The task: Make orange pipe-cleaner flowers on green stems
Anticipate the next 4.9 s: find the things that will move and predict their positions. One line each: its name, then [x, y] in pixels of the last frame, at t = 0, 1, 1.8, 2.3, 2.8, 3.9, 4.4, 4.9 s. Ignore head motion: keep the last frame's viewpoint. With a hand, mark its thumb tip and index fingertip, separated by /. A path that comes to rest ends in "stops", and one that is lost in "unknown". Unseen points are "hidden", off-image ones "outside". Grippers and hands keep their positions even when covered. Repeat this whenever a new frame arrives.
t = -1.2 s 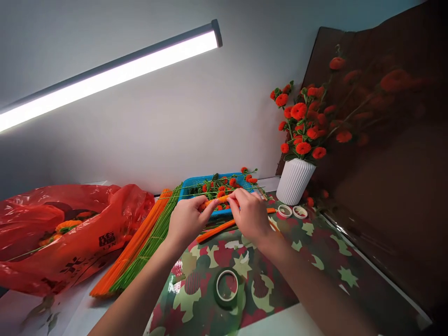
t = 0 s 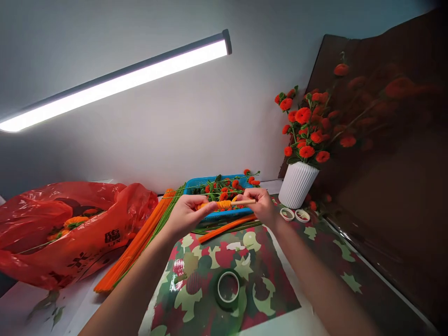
orange pipe cleaner: [221, 204] [218, 192] [221, 205] [222, 205] [219, 192] [219, 194] [227, 211] [222, 194]
thin wooden stick: [227, 203] [218, 192] [223, 205] [222, 205] [218, 193] [218, 195] [226, 211] [221, 194]
left hand: [215, 203]/[197, 217] [211, 196]/[196, 210] [215, 204]/[197, 215] [218, 205]/[197, 214] [212, 194]/[197, 210] [212, 195]/[198, 210] [220, 211]/[200, 217] [215, 195]/[199, 211]
right hand: [235, 195]/[250, 207] [230, 200]/[236, 212] [233, 202]/[235, 209] [238, 199]/[237, 202] [235, 196]/[230, 200] [237, 194]/[232, 198] [244, 205]/[245, 206] [241, 192]/[239, 196]

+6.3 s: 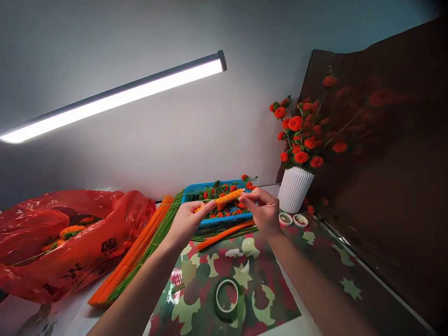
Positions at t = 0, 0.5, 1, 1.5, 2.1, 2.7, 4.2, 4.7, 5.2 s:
orange pipe cleaner: [223, 200] [231, 220] [223, 214] [222, 207] [227, 202] [221, 198] [221, 205] [218, 200] [217, 208]
thin wooden stick: [221, 200] [229, 220] [222, 214] [220, 207] [224, 202] [219, 199] [218, 206] [216, 201] [215, 208]
left hand: [215, 201]/[198, 218] [221, 218]/[204, 229] [214, 214]/[193, 221] [214, 209]/[195, 221] [217, 207]/[202, 223] [212, 203]/[197, 220] [210, 208]/[191, 220] [207, 204]/[189, 218] [214, 209]/[197, 221]
right hand: [240, 197]/[242, 200] [253, 218]/[254, 223] [238, 212]/[245, 214] [238, 200]/[242, 207] [245, 190]/[246, 195] [245, 189]/[244, 195] [241, 198]/[246, 194] [238, 198]/[245, 190] [233, 209]/[239, 200]

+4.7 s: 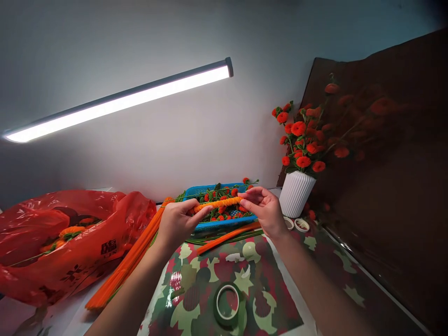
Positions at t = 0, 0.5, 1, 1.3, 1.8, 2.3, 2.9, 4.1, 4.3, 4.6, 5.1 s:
orange pipe cleaner: [220, 203] [219, 211] [221, 210] [220, 211] [220, 213] [214, 197] [209, 223] [218, 272] [219, 269] [217, 272] [207, 274]
thin wooden stick: [218, 203] [217, 211] [219, 210] [219, 211] [218, 213] [212, 196] [208, 219] [215, 268] [215, 267] [214, 268] [206, 271]
left hand: [209, 206]/[190, 220] [216, 212]/[199, 224] [215, 212]/[196, 225] [215, 212]/[196, 225] [216, 215]/[197, 227] [195, 193]/[196, 187] [205, 201]/[208, 202] [215, 263]/[209, 270] [217, 259]/[211, 269] [213, 258]/[212, 267] [215, 278]/[217, 273]
right hand: [240, 201]/[248, 194] [236, 213]/[242, 204] [240, 212]/[238, 208] [240, 212]/[236, 211] [238, 212]/[232, 214] [232, 208]/[232, 207] [214, 249]/[212, 252] [227, 294]/[233, 304] [225, 283]/[231, 295] [221, 286]/[225, 295] [215, 301]/[216, 312]

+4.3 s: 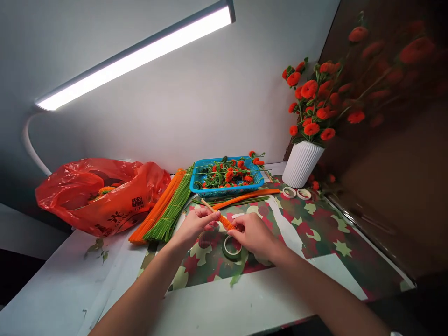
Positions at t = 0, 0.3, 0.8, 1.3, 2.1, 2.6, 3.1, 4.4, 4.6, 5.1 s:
orange pipe cleaner: [225, 221] [223, 223] [215, 223] [217, 222] [218, 222] [218, 218] [219, 217] [217, 224] stops
left hand: [223, 213]/[218, 221] [219, 212]/[219, 220] [221, 224]/[224, 223] [225, 222]/[224, 223] [224, 231]/[231, 232] [226, 227]/[230, 232] [225, 225]/[231, 229] [220, 232]/[228, 231] stops
right hand: [230, 231]/[235, 239] [227, 232]/[230, 239] [221, 238]/[223, 247] [222, 237]/[227, 248] [229, 235]/[225, 248] [226, 232]/[227, 245] [226, 233]/[227, 245] [229, 235]/[225, 248] stops

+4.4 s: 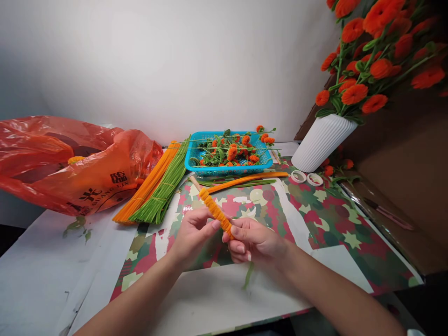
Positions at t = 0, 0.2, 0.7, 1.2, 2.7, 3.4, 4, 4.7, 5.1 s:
left hand: [220, 223]/[229, 220] [221, 222]/[229, 221] [221, 223]/[228, 223] [222, 221]/[225, 225] [197, 195]/[216, 190] [205, 199]/[205, 199] [211, 209]/[220, 193] [224, 214]/[223, 206] [224, 210]/[224, 203]
right hand: [231, 227]/[226, 242] [231, 228]/[225, 243] [230, 229]/[225, 244] [229, 229]/[223, 243] [224, 230]/[221, 245] [221, 234]/[217, 249] [229, 228]/[223, 244] [224, 224]/[223, 240] [223, 222]/[223, 236]

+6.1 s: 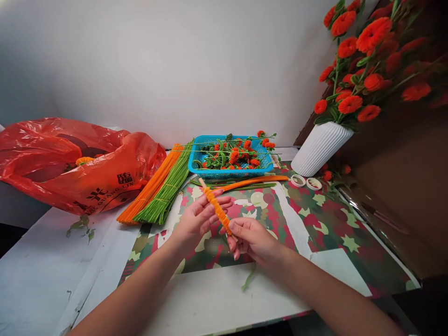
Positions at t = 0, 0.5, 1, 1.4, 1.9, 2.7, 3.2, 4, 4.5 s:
orange pipe cleaner: [218, 210] [205, 203] [203, 211] [202, 207] [183, 195] [209, 195] [201, 189] [188, 196] [178, 195]
thin wooden stick: [221, 216] [211, 206] [209, 213] [211, 212] [229, 206] [251, 202] [246, 214] stops
green pipe-cleaner stem: hidden hidden hidden hidden hidden hidden hidden [237, 196] [246, 191]
left hand: [222, 206]/[225, 196] [224, 211]/[226, 212] [233, 225]/[225, 214] [227, 217]/[218, 206] [211, 201]/[203, 191] [228, 219]/[221, 224] [225, 205]/[224, 211] [222, 201]/[224, 202] [209, 192]/[213, 195]
right hand: [227, 222]/[225, 236] [234, 215]/[229, 233] [231, 217]/[232, 238] [232, 216]/[237, 235] [246, 206]/[256, 222] [273, 197]/[277, 203] [253, 196]/[247, 191] [254, 194]/[251, 198] [270, 181]/[276, 191]

